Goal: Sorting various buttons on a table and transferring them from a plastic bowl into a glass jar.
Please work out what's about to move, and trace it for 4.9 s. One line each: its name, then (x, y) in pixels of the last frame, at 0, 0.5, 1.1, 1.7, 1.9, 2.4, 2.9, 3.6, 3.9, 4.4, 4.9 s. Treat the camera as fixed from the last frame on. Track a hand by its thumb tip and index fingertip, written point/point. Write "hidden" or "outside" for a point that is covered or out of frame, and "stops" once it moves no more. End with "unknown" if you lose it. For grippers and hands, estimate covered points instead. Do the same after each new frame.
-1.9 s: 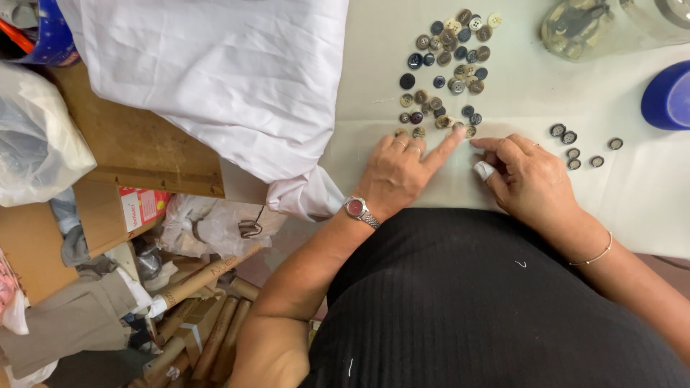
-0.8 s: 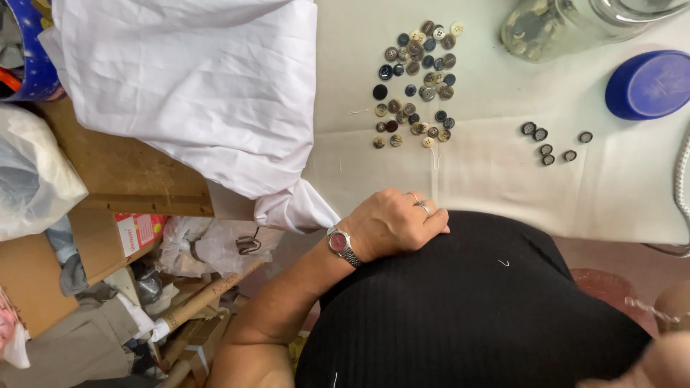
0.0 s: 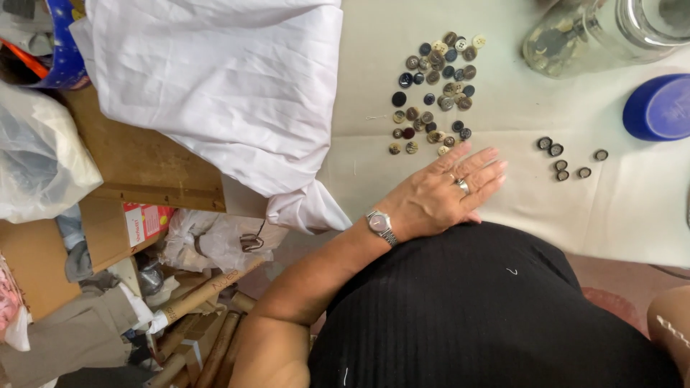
clear glass jar: (604, 32) (604, 32) (527, 79) (534, 95) (549, 90) (594, 38) (583, 49) stops
pile of assorted buttons: (437, 92) (435, 68) (402, 78) (402, 78) (402, 78) (423, 77) (424, 73) (423, 86) stops
left hand: (484, 219)/(498, 175) (462, 174)/(475, 96) (441, 166)/(431, 120) (437, 158)/(396, 101) (438, 156)/(392, 101) (448, 173)/(446, 125) (458, 166)/(457, 102) (428, 199)/(401, 139) (426, 196)/(409, 147) (423, 134)/(425, 145) (407, 143)/(403, 151)

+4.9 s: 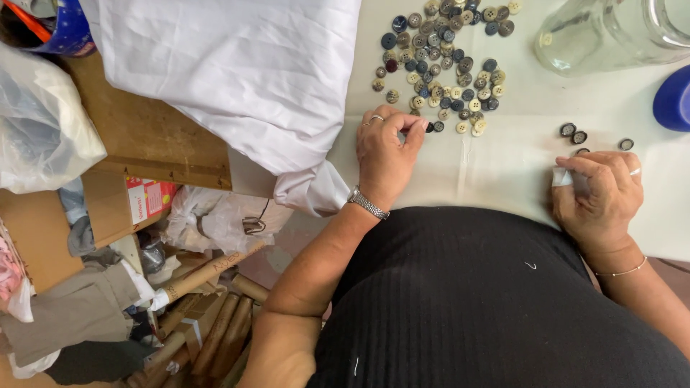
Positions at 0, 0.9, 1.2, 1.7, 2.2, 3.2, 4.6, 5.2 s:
pile of assorted buttons: (444, 63) (444, 63) (444, 63) (444, 63) (444, 63) (447, 51) (442, 52) (404, 67)
small black button: (429, 127) (428, 164) hidden hidden hidden hidden hidden hidden
left hand: (423, 124)/(418, 132) (413, 150)/(425, 160) (415, 150)/(416, 172) (419, 149)/(415, 176) (409, 149)/(414, 175) (476, 133)/(489, 106) (454, 86)/(392, 9) (393, 25)/outside
right hand: (575, 177)/(565, 162) (574, 174)/(565, 163) (567, 164)/(563, 164) (569, 168)/(560, 166) (568, 170)/(561, 167) (578, 177)/(562, 167) (428, 134)/(479, 47) (401, 75)/(419, 51)

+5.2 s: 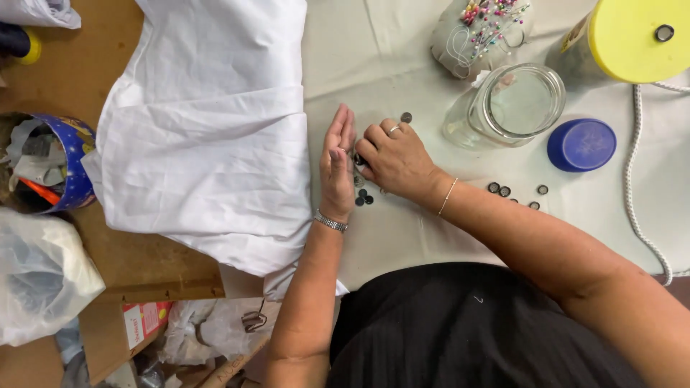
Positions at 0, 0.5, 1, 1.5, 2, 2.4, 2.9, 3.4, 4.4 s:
pile of assorted buttons: (359, 162) (383, 170) (509, 90) (393, 170) (393, 170) (393, 170) (393, 170) (393, 170) (431, 121)
brown button: hidden hidden hidden (530, 185) (508, 171) hidden hidden hidden hidden
left hand: (335, 149)/(340, 107) (340, 157)/(378, 112) (495, 85)/(543, 30) (482, 45)/(556, 19) (502, 178)/(517, 172) (455, 189)/(456, 186) (434, 200)/(449, 202) (537, 115)/(557, 108) (459, 144)/(440, 114)
right hand: (357, 169)/(367, 149) (360, 177)/(390, 169) (544, 54)/(538, 76) (627, 34)/(602, 69) (528, 173)/(523, 154) (553, 147)/(558, 148) (529, 132)/(507, 104) (537, 127)/(534, 123) (496, 246)/(495, 243)

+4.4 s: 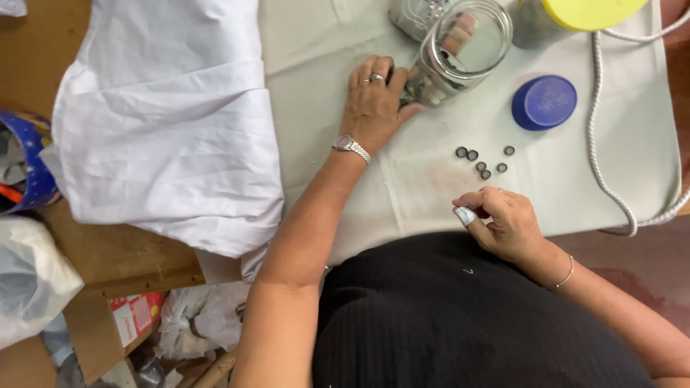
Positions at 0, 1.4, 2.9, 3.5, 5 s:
pile of assorted buttons: (392, 86) (458, 6) (447, 87) stops
left hand: (423, 109)/(401, 79) outside/(452, 22) (411, 103)/(403, 91) (377, 69)/(363, 109) (375, 127)/(385, 106)
right hand: (463, 208)/(462, 204) (406, 101)/(467, 35) (540, 62)/(541, 13) (501, 141)/(481, 133) (530, 126)/(506, 102)

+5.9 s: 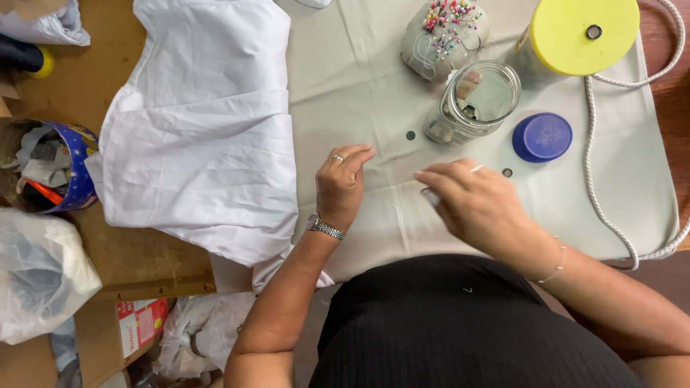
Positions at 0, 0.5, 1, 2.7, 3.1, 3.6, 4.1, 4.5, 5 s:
clear glass jar: (474, 102) (474, 102) (474, 102) (405, 102) (385, 101) stops
blue jar lid: (542, 137) (542, 137) (542, 137) (422, 64) (387, 70) stops
yellow plastic lid: (585, 31) (585, 31) (585, 31) (585, 31) (585, 31) (585, 31) (576, 24) (578, 63) (561, 60)
clear plastic container: (530, 63) (530, 63) (530, 63) (530, 63) (530, 63) (547, 65) (541, 71) (541, 91) (535, 76)
left hand: (370, 153)/(376, 154) (495, 92)/(504, 95) (440, 145)/(416, 87) (436, 115)/(382, 58) (414, 120)/(344, 93) (555, 85)/(557, 5) (571, 89)/outside (556, 108)/(554, 23) (568, 101)/(535, 2)
right hand: (438, 182)/(424, 170) (415, 177)/(413, 176) (537, 124)/(535, 107) outside (616, 27)/(592, 12) (674, 10)/outside (630, 36)/outside (595, 8)/(591, 15) (592, 23)/(579, 10)

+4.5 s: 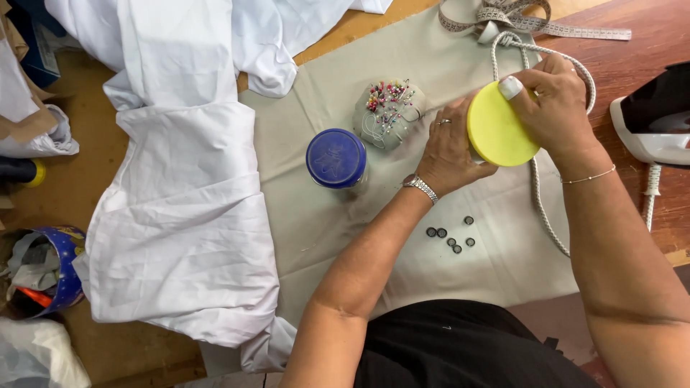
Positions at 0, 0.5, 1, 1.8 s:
yellow plastic lid: (505, 124) (488, 125) (461, 135) (465, 119)
clear plastic container: (480, 149) (465, 144) (473, 117) (451, 144)
left hand: (498, 160)/(475, 95) (501, 160)/(448, 90) (415, 153)/(428, 142) (445, 128)/(431, 107)
right hand: (507, 78)/(508, 81) (507, 92)/(494, 81) (530, 85)/(502, 69) (498, 114)/(479, 77)

